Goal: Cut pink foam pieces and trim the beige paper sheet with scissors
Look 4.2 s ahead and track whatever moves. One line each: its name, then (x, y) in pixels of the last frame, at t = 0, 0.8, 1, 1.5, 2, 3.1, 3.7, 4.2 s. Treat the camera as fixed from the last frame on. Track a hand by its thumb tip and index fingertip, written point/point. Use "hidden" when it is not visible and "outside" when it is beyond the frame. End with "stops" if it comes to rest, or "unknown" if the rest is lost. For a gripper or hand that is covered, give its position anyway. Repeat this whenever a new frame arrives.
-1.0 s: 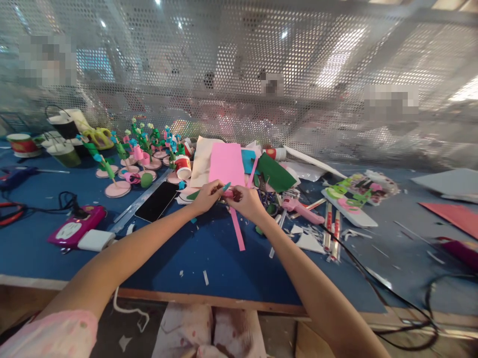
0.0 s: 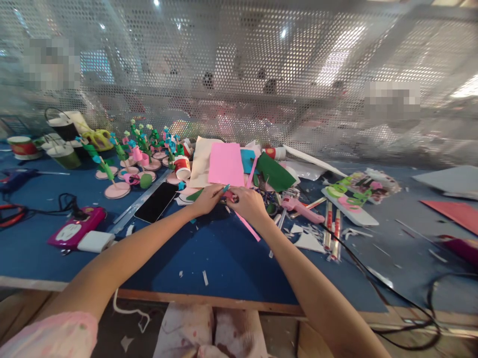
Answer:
small teal stick: (226, 188) (232, 193) (232, 197) (230, 189) (228, 188) (230, 193) (229, 194) (228, 187)
left hand: (228, 189)/(223, 199) (229, 193)/(225, 191) (230, 196)/(233, 183) (225, 190)/(231, 188) (227, 190)/(228, 193) stops
right hand: (228, 199)/(227, 194) (231, 198)/(227, 198) (227, 200)/(228, 191) (223, 198)/(236, 191) (221, 202)/(233, 193) (225, 208)/(238, 191) (224, 206)/(235, 191) (221, 206)/(228, 193)

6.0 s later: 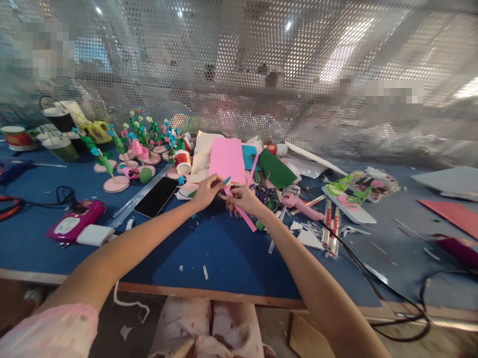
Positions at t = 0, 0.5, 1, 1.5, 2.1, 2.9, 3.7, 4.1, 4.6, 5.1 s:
pink foam strip: (240, 210) (239, 211) (238, 212) (243, 212) (238, 211) (242, 210) (242, 210) (241, 210) (244, 208) (252, 205)
small teal stick: (226, 180) (227, 181) (225, 180) (230, 187) (227, 184) (229, 193) (230, 192) (227, 186) (225, 182) (218, 173)
left hand: (227, 184)/(223, 187) (223, 183)/(221, 186) (223, 180)/(220, 187) (229, 189)/(229, 186) (226, 186)/(227, 186) (228, 192)/(229, 182) (227, 193)/(226, 182) (228, 188)/(224, 183) (225, 178)/(221, 185) (221, 178)/(230, 175)
right hand: (221, 199)/(228, 206) (220, 202)/(225, 206) (219, 202)/(225, 207) (222, 204)/(227, 207) (219, 204)/(226, 208) (221, 202)/(227, 206) (221, 200)/(227, 206) (221, 201)/(227, 205) (224, 198)/(229, 203) (230, 192)/(234, 200)

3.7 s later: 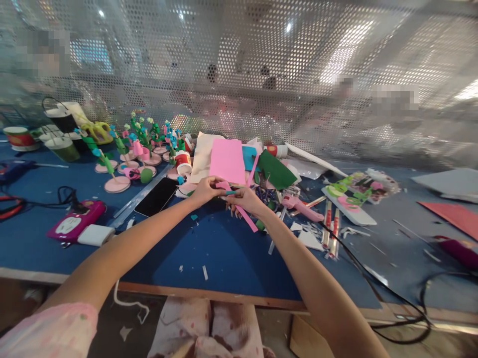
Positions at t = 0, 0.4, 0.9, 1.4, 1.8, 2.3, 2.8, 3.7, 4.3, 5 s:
pink foam strip: (242, 211) (241, 210) (244, 208) (252, 206) (244, 209) (240, 217) (239, 217) (242, 217) (234, 222) (228, 221)
small teal stick: (230, 193) (228, 186) (225, 183) (218, 173) (219, 171) (231, 181) (231, 181) (222, 174) stops
left hand: (227, 193)/(226, 183) (228, 188)/(224, 184) (225, 179)/(221, 186) (221, 178)/(230, 176) (222, 175)/(227, 176) (232, 182)/(222, 190) (232, 183)/(225, 192) (229, 176)/(226, 185) stops
right hand: (221, 200)/(227, 206) (221, 202)/(227, 206) (224, 199)/(229, 203) (230, 192)/(234, 201) (226, 194)/(229, 199) unknown

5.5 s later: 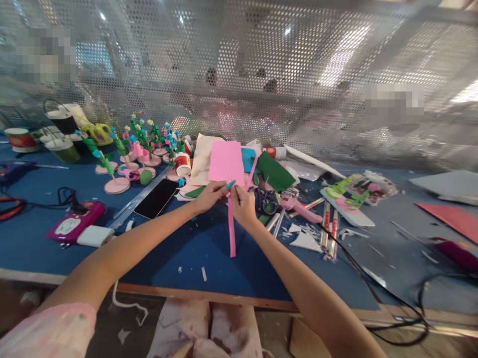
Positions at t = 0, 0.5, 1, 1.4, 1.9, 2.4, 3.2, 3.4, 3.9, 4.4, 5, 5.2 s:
pink foam strip: (232, 224) (233, 222) (228, 221) (228, 214) (229, 181) (232, 176) (223, 167) (226, 166) (230, 169) (232, 174) stops
small teal stick: (231, 184) (223, 176) (232, 184) (225, 177) (234, 186) (227, 181) (231, 182) (232, 184) (234, 185) (232, 181) (237, 185) (240, 185)
left hand: (232, 187)/(227, 196) (228, 182)/(228, 193) (234, 185)/(227, 195) (229, 180)/(222, 191) (233, 190)/(229, 198) (233, 184)/(236, 182) (234, 180)/(230, 183) (235, 182)/(232, 184) (233, 186)/(232, 190) (231, 182)/(226, 189) (232, 192)/(231, 189) (238, 193)/(235, 191)
right hand: (232, 188)/(234, 200) (233, 187)/(235, 199) (242, 184)/(236, 197) (229, 203)/(231, 192) (225, 195)/(232, 197) (229, 191)/(237, 196) (221, 200)/(224, 192) (222, 195)/(223, 192) (227, 191)/(228, 192) (225, 189)/(227, 193) (228, 192)/(232, 192) (233, 190)/(241, 193)

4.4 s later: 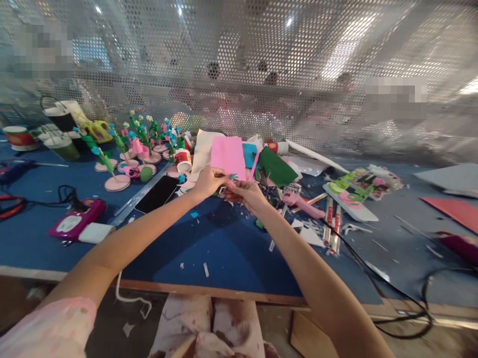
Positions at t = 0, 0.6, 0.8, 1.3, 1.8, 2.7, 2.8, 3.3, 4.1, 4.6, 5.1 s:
pink foam strip: (233, 169) (236, 169) (236, 169) (225, 165) (224, 164) (225, 168) (226, 168) (233, 167) (225, 168) (222, 171) (225, 173)
left hand: (232, 178)/(227, 184) (234, 188)/(233, 185) (239, 189)/(237, 187) (240, 179)/(234, 184) (237, 176)/(232, 184) (233, 175)/(225, 184) (233, 178)/(225, 184) (237, 188)/(235, 187) (236, 182)/(233, 179) (230, 180)/(226, 179) (233, 183)/(228, 183)
right hand: (226, 185)/(228, 189) (229, 188)/(234, 188) (235, 186)/(242, 189) (228, 187)/(232, 189) (229, 186)/(234, 187) (227, 189)/(235, 191) (226, 190)/(235, 193) (237, 185)/(243, 191) (229, 187)/(237, 188) (226, 193)/(231, 188) (232, 192)/(234, 191)

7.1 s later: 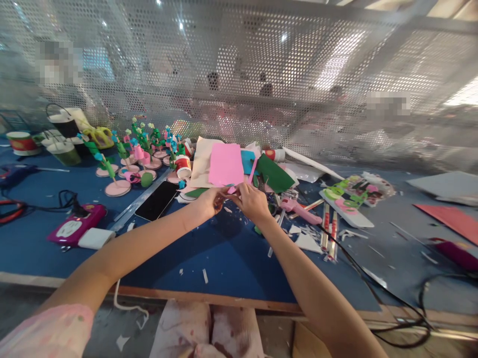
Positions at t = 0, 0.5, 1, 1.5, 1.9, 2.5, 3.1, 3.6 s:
pink foam strip: (228, 188) (232, 189) (235, 185) (239, 179) (230, 176) (234, 179) stops
small teal stick: hidden hidden (235, 180) (240, 195) (238, 193) (236, 178) (228, 175) (228, 173)
left hand: (230, 187)/(225, 190) (232, 192)/(227, 190) (238, 187)/(234, 184) (239, 193)/(236, 178) (237, 192)/(233, 179) (236, 181)/(233, 182) (230, 180)/(224, 184) (229, 179)/(225, 183)
right hand: (228, 194)/(236, 193) (230, 193)/(235, 196) (240, 181)/(236, 193) (237, 182)/(233, 196) (233, 185)/(232, 196) (237, 181)/(236, 190) (235, 184)/(234, 194) (236, 185)/(235, 193)

